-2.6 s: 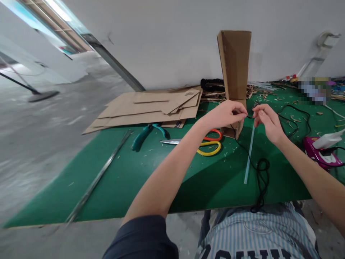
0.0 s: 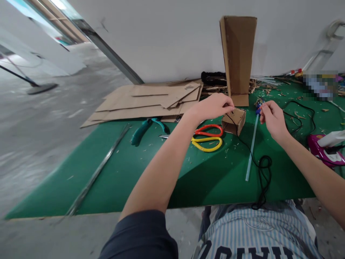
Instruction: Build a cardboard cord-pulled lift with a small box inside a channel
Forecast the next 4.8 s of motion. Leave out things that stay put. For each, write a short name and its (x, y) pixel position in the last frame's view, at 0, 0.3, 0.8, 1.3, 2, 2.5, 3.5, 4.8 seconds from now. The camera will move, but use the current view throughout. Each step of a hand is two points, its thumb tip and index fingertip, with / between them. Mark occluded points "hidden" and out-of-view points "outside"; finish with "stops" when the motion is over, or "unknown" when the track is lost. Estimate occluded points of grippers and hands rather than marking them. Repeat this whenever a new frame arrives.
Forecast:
small cardboard box: (234, 122) (234, 122) (234, 122) (234, 122) (233, 120) (245, 106) (232, 91) (232, 97)
left hand: (234, 109)/(231, 113) (235, 110)/(231, 114) (233, 111)/(233, 113) (232, 113)/(233, 114) (233, 115)/(237, 106) (240, 104)/(242, 96) (224, 89)/(231, 89) (228, 95)/(226, 95)
right hand: (260, 101)/(262, 109) (259, 103)/(259, 111) (251, 112)/(251, 116) (244, 123)/(243, 121) (237, 128)/(237, 118) (258, 107)/(255, 104) (229, 102)/(223, 99) (228, 100)/(225, 99)

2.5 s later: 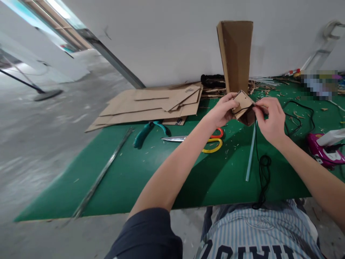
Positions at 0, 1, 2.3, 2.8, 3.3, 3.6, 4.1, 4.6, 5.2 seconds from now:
small cardboard box: (244, 107) (230, 94) (231, 99) (228, 98) (230, 96) (236, 96) (234, 113) (237, 114) (235, 116)
black cord: (264, 165) (261, 164) (260, 165) (260, 164) (260, 165) (260, 164) (261, 165) (259, 164) (252, 163)
left hand: (239, 106)/(240, 97) (223, 91)/(230, 91) (227, 97)/(224, 97) (222, 92)/(226, 97) (231, 92)/(225, 95) (238, 101)/(235, 95) (234, 115)/(236, 110) (232, 114)/(231, 113) (233, 111)/(235, 109)
right hand: (256, 108)/(253, 105) (227, 104)/(222, 101) (227, 102)/(224, 101) (228, 104)/(224, 106) (233, 100)/(230, 103) (240, 99)/(239, 102) (240, 110)/(236, 113) (241, 109)/(239, 112) (239, 107)/(236, 109)

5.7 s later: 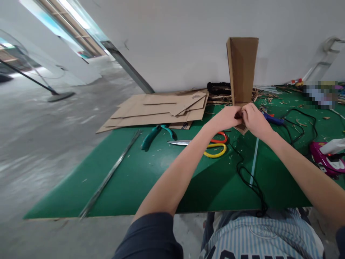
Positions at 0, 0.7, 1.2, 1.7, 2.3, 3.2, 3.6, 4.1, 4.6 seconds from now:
left hand: (240, 121)/(239, 120) (239, 116)/(242, 116) (235, 114)/(236, 114) (237, 113)/(235, 114) (234, 114)/(235, 115) (237, 112)/(238, 115) (238, 112)/(236, 119) (238, 113)/(236, 119) (233, 118)/(237, 115)

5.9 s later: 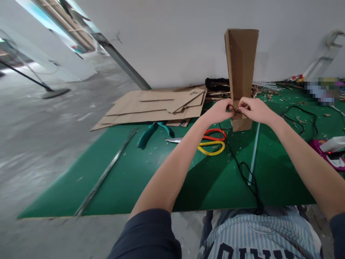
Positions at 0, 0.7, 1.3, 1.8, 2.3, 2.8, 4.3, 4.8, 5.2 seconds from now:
left hand: (232, 114)/(230, 111) (231, 107)/(229, 108) (234, 109)/(232, 108) (229, 108)/(228, 101) (232, 112)/(231, 114) (230, 109)/(232, 109) (231, 110)/(238, 111) stops
right hand: (240, 110)/(240, 110) (243, 116)/(243, 117) (243, 118)/(242, 119) (242, 116)/(240, 118) (241, 119)/(239, 121) (241, 119)/(241, 122) (254, 94)/(253, 95) (257, 101)/(255, 92) (241, 115)/(244, 119)

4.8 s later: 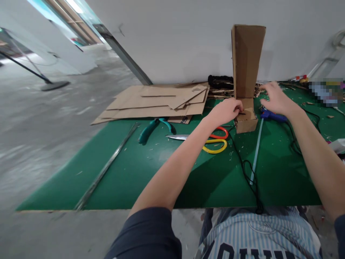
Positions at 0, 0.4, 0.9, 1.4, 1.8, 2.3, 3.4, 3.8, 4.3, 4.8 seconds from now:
left hand: (236, 111)/(242, 112) (236, 112)/(240, 112) (236, 111)/(240, 111) (241, 112)/(247, 100) (238, 113)/(245, 96) (239, 112)/(248, 96) (239, 110)/(241, 111) (237, 110)/(240, 111) (237, 111)/(239, 113) (237, 112)/(238, 116)
right hand: (261, 100)/(258, 91) (245, 114)/(246, 118) (246, 116)/(248, 120) (247, 114)/(249, 118) (245, 111)/(243, 113) (247, 112)/(247, 112) (242, 109)/(241, 110) (243, 111)/(242, 106) (243, 112)/(242, 109) (243, 114)/(240, 115)

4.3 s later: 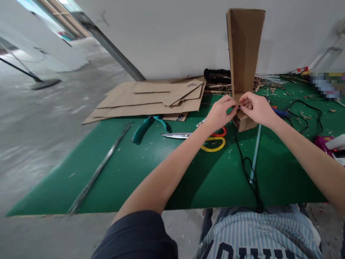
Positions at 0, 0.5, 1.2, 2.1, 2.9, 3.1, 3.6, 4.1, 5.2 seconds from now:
left hand: (236, 107)/(238, 109) (236, 108)/(236, 112) (235, 108)/(237, 108) (236, 109)/(237, 110) (230, 111)/(231, 113) (230, 111)/(230, 113) (229, 115)/(227, 117) (233, 104)/(235, 101) (231, 92)/(235, 92)
right hand: (242, 108)/(241, 105) (242, 110)/(238, 111) (242, 109)/(239, 110) (244, 103)/(236, 105) (244, 104)/(241, 107) (245, 105)/(242, 107) (248, 103)/(244, 105) (244, 101)/(238, 101) (230, 124)/(230, 92)

